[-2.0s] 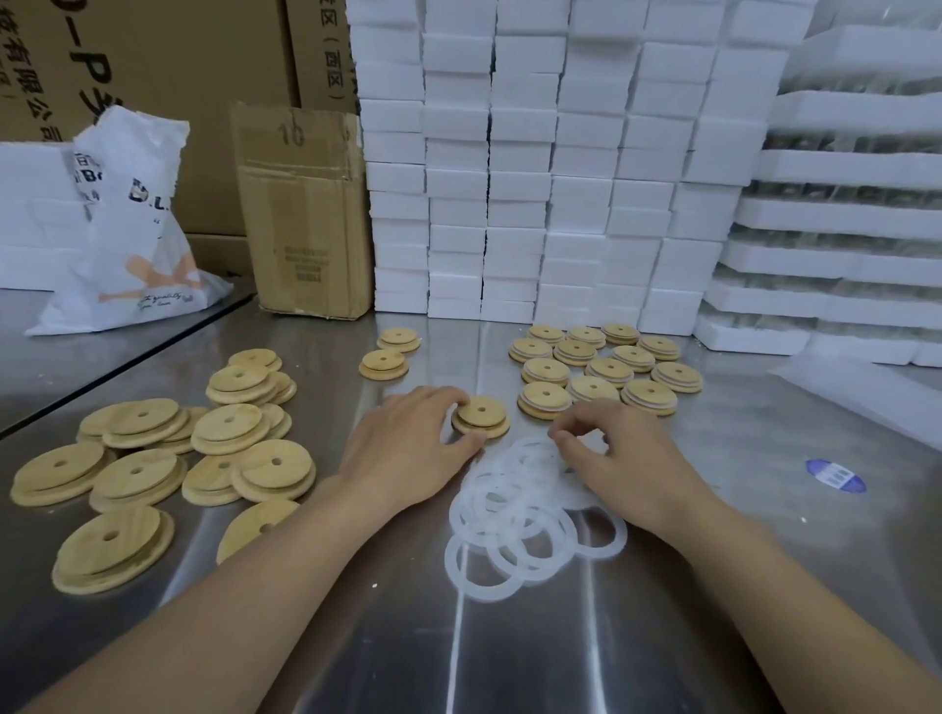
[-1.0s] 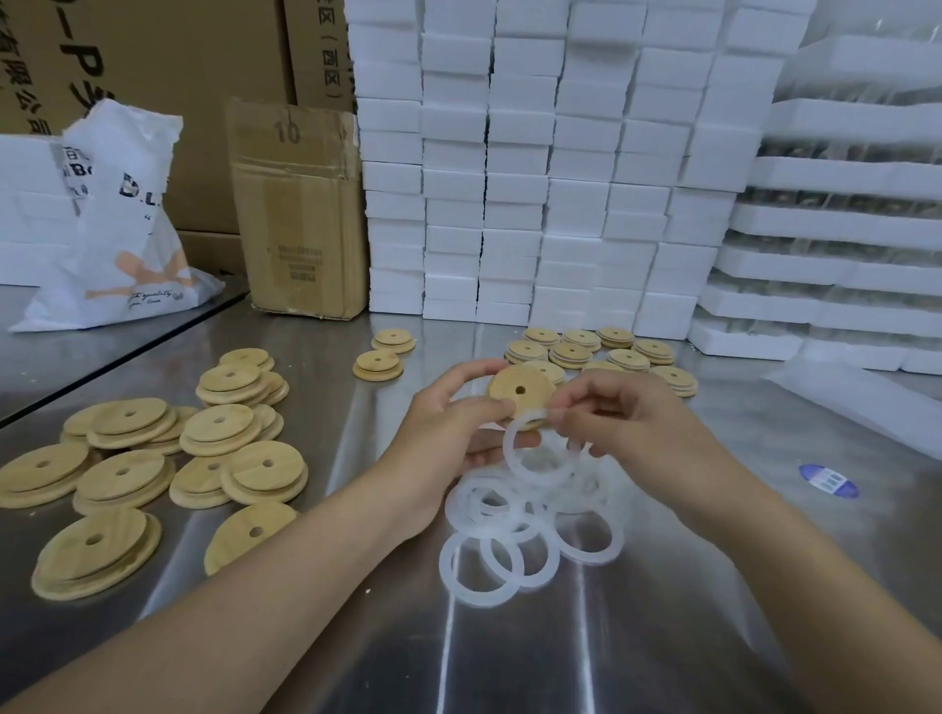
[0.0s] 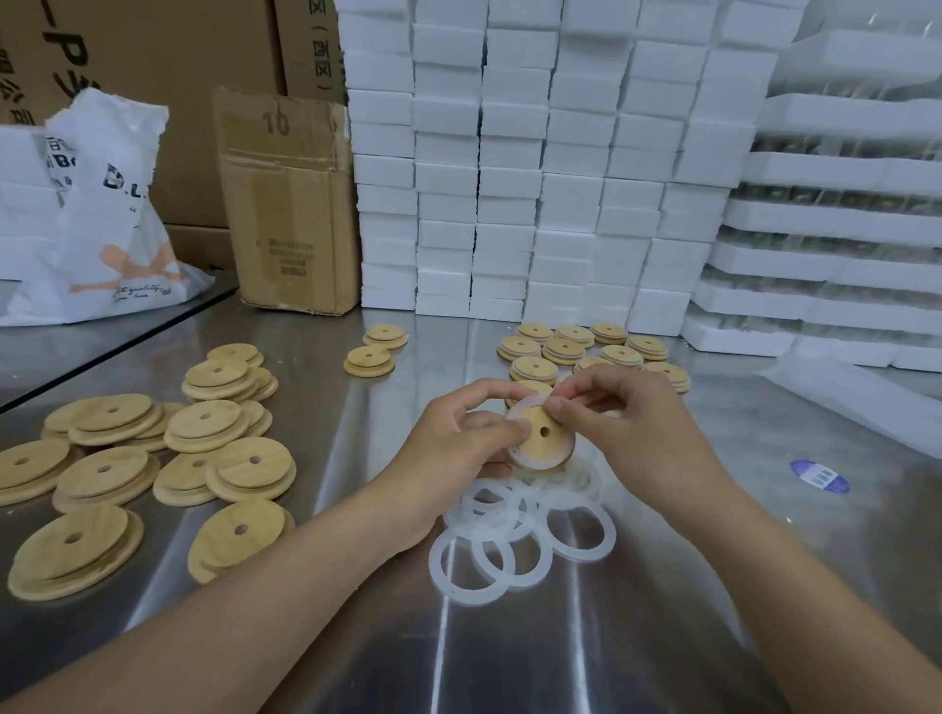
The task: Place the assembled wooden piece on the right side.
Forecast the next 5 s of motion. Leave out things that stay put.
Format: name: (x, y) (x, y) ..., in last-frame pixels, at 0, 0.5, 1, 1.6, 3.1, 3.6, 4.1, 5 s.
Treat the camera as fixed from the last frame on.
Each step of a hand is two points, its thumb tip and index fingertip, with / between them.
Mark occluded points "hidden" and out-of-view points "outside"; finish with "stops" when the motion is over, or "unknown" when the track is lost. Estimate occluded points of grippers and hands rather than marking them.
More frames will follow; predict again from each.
round wooden lid with hole: (542, 434) (535, 428) (533, 434) (534, 434) (502, 397) (502, 390) (519, 418) (525, 414)
translucent plastic ring: (540, 431) (534, 427) (533, 429) (534, 430) (507, 398) (508, 392) (519, 418) (525, 415)
left hand: (526, 423)/(537, 398) (519, 418)/(526, 383) (518, 406)/(526, 392) (522, 407)/(531, 392) (487, 386)/(489, 364) (489, 389)/(483, 336) (531, 422)/(530, 362) (529, 422)/(536, 369)
right hand: (553, 404)/(554, 406) (557, 393)/(555, 405) (553, 394)/(552, 406) (557, 398)/(552, 415) (523, 421)/(527, 438) (528, 400)/(529, 416) (547, 389)/(544, 395) (563, 398)/(561, 415)

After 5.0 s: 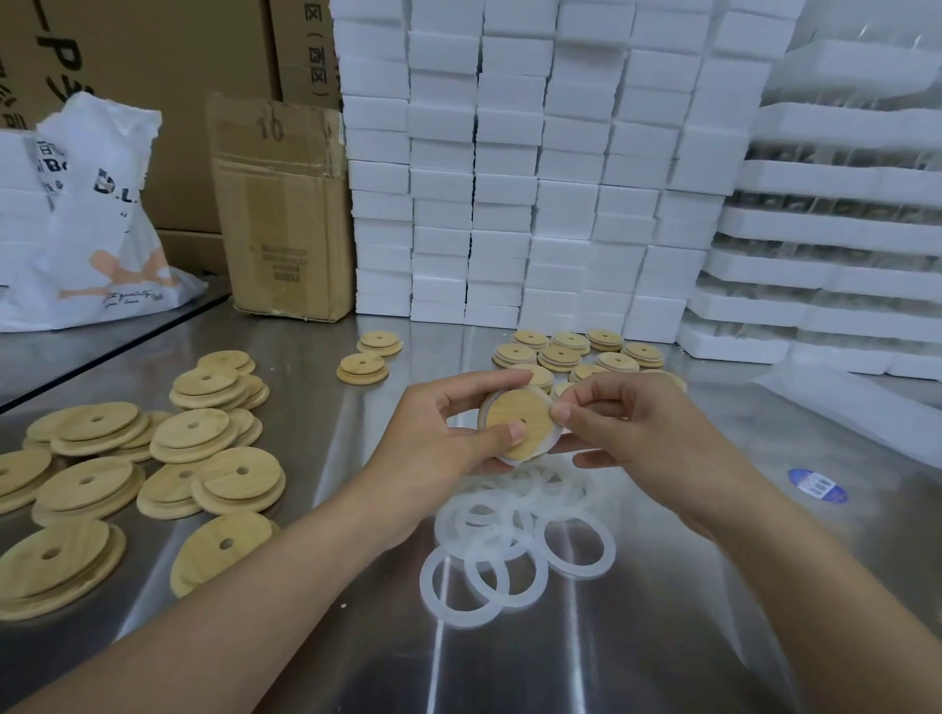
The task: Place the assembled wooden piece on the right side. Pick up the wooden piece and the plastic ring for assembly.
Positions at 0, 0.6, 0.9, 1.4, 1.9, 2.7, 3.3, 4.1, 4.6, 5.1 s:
round wooden lid with hole: (520, 423) (509, 426) (510, 430) (518, 419) (525, 408) (524, 360) stops
translucent plastic ring: (520, 424) (510, 426) (511, 430) (518, 419) (525, 408) (600, 415) hidden hidden hidden hidden
round wooden lid with hole: (378, 343) (378, 343) (378, 343) (378, 343) (378, 343) (378, 343) (378, 343) (378, 343) (331, 386) (404, 354)
round wooden lid with hole: (362, 368) (362, 368) (362, 368) (362, 368) (362, 368) (362, 368) (362, 368) (362, 368) (320, 421) (304, 443)
round wooden lid with ring: hidden hidden hidden hidden hidden (528, 405) (520, 391) (456, 371) (424, 361) (424, 361)
left hand: (523, 431)/(530, 377) (513, 419)/(524, 378) (517, 425)/(529, 387) (512, 419)/(513, 383) (495, 413)/(494, 387) (472, 419)/(490, 413) (478, 427)/(497, 426) (466, 422)/(479, 424) (479, 448)/(480, 415) (473, 437)/(492, 442)
right hand: (557, 407)/(556, 424) (554, 415)/(558, 431) (550, 418)/(554, 436) (532, 430)/(535, 409) (538, 421)/(538, 397) (611, 431)/(606, 426) (515, 404)/(538, 352) (391, 348)/(389, 309) (329, 377)/(332, 388) (397, 376)/(402, 335)

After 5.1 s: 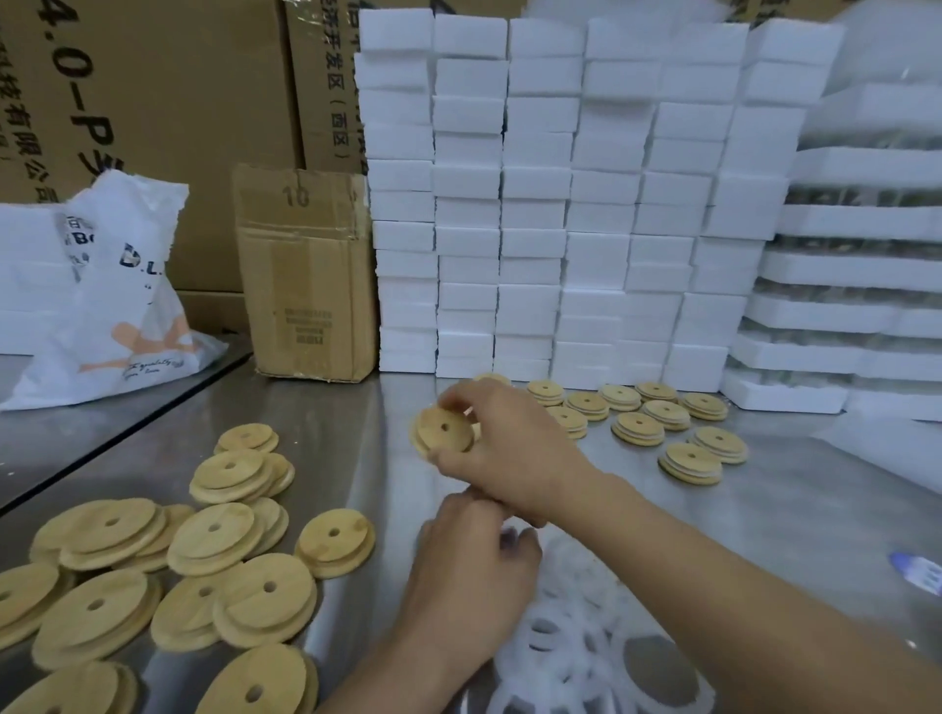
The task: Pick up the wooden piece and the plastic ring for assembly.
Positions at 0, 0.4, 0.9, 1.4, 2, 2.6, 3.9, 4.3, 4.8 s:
round wooden lid with hole: (443, 433) (560, 503) (521, 493) (524, 499) (586, 520) (609, 551) (595, 542) (581, 521) (568, 512)
translucent plastic ring: hidden hidden hidden (571, 681) (601, 551) (601, 547) (589, 536) (576, 510) (563, 504)
left hand: (525, 528)/(549, 538) (563, 491)/(571, 485) (522, 489)/(523, 476) (524, 491)/(528, 482) (572, 502)/(594, 493) (590, 540)/(599, 511) (574, 520)/(592, 483) (563, 500)/(570, 463) (552, 490)/(555, 453)
right hand: (436, 458)/(438, 409) (552, 539)/(555, 455) (595, 634)/(590, 623) (545, 684)/(528, 664) (620, 507)/(612, 521) (622, 504)/(615, 511) (621, 511)/(614, 502) (620, 509)/(613, 491) (599, 530)/(621, 497)

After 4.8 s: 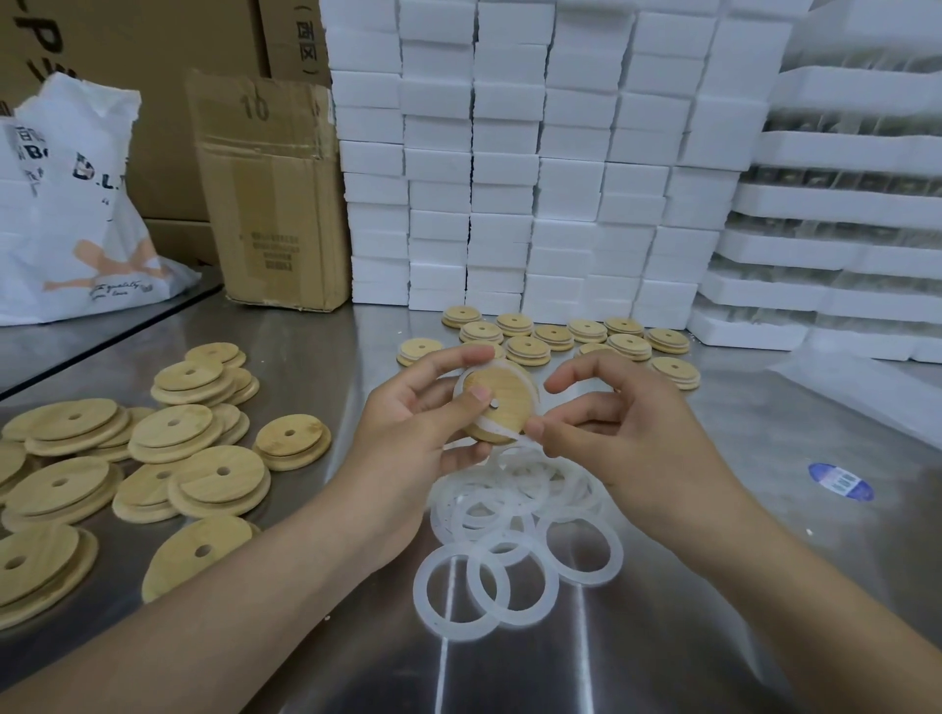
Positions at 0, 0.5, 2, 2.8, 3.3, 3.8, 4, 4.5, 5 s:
round wooden lid with hole: (496, 402) (508, 415) (526, 400) (529, 427) (522, 446) (534, 442) (536, 442) (515, 441) (509, 421)
translucent plastic ring: (497, 400) (507, 413) (527, 396) (528, 416) (523, 439) (533, 436) (536, 435) (518, 439) (509, 417)
left hand: (489, 388)/(494, 355) (501, 398)/(512, 357) (494, 382)/(493, 370) (510, 413)/(516, 380) (509, 430)/(522, 405) (513, 429)/(530, 390) (513, 428)/(529, 389) (499, 430)/(503, 406) (489, 413)/(488, 386)
right hand: (528, 422)/(552, 393) (521, 440)/(521, 423) (515, 432)/(516, 406) (551, 394)/(551, 404) (547, 419)/(548, 433) (552, 405)/(557, 414) (560, 394)/(564, 399) (540, 409)/(545, 416) (541, 436)/(554, 439)

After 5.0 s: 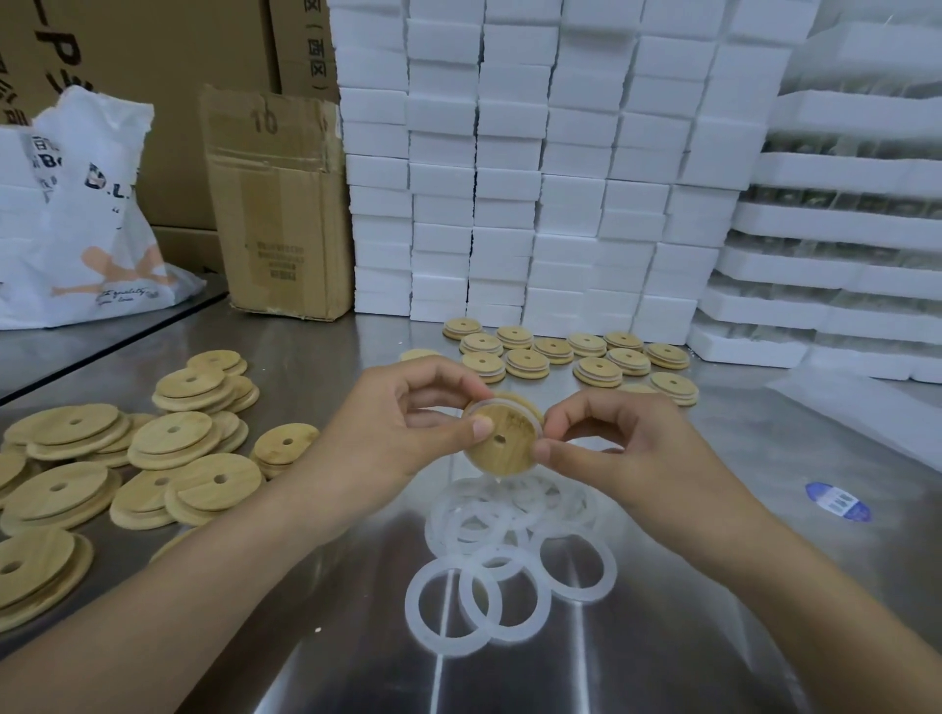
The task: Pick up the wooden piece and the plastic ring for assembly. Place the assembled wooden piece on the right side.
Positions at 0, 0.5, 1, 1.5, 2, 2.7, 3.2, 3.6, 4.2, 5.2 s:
round wooden lid with hole: (502, 436) (507, 427) (554, 409) (587, 421) (565, 381) stops
translucent plastic ring: (503, 431) (507, 431) (552, 414) (586, 424) (566, 384) (566, 384) hidden hidden hidden hidden
round wooden lid with hole: (287, 448) (287, 448) (287, 448) (287, 448) (407, 454) (479, 436) (517, 456) (532, 469) (533, 470) (525, 446)
translucent plastic ring: (573, 564) (573, 564) (573, 564) (573, 564) (573, 564) (580, 579) (530, 495) (530, 464) (532, 466) (520, 444)
left hand: (484, 426)/(484, 399) (488, 400)/(494, 391) (500, 422)/(506, 375) (443, 418)/(462, 388) (423, 459)/(449, 415) (496, 421)/(481, 422) (492, 403)/(517, 412) (526, 465)/(539, 417) (525, 452)/(537, 420) (498, 416)/(521, 399)
right hand: (536, 450)/(548, 453) (509, 470)/(522, 386) (556, 430)/(572, 397) (597, 442)/(588, 411) (579, 451)/(562, 447) (592, 550)/(600, 549) (535, 468)/(547, 455) (540, 433)/(550, 425) (547, 430)/(547, 432) (554, 433)/(562, 426)

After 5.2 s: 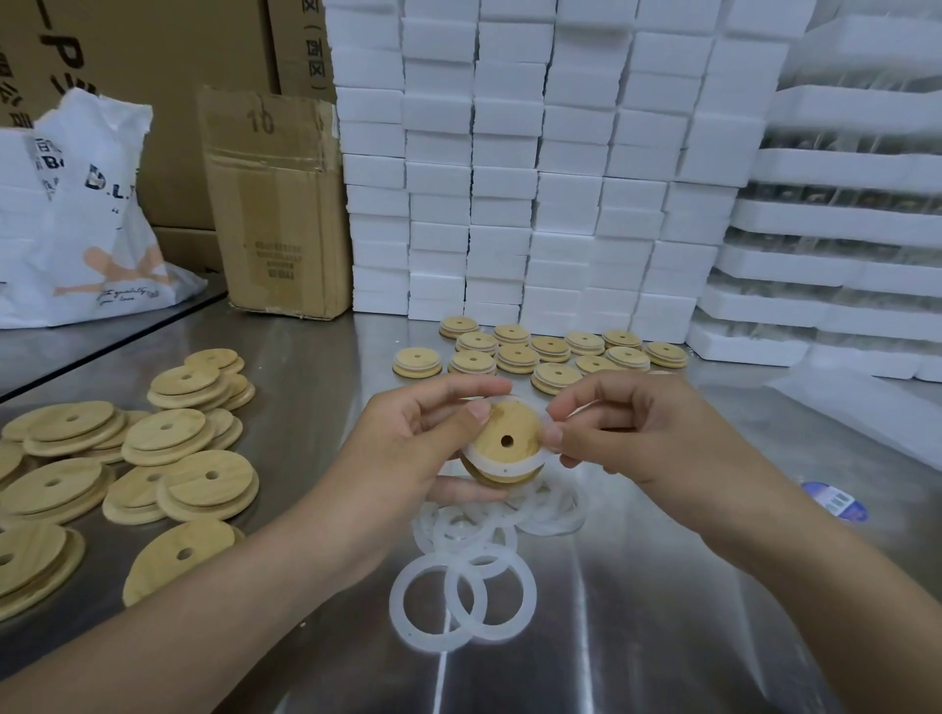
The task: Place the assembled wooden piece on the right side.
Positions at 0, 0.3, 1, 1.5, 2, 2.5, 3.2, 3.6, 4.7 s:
round wooden lid with hole: (505, 442) (490, 425) (512, 380) (515, 387) (521, 364) (510, 393) (497, 411) (482, 418) (509, 410)
translucent plastic ring: (506, 440) (494, 422) (516, 377) (521, 382) (523, 358) (515, 386) (504, 406) (489, 411) (513, 406)
left hand: (486, 412)/(508, 396) (484, 414)/(492, 382) (495, 405)/(471, 357) (489, 413)/(483, 413) (468, 382)/(476, 390) (468, 394)/(468, 386) (466, 382)/(470, 385) (451, 367)/(460, 373) (468, 377)/(470, 380)
right hand: (541, 430)/(549, 423) (534, 435)/(552, 415) (518, 410)/(525, 419) (500, 420)/(509, 408) (530, 388)/(511, 385) (515, 413)/(501, 403) (508, 436)/(494, 420) (502, 447)/(480, 435) (526, 436)/(504, 423)

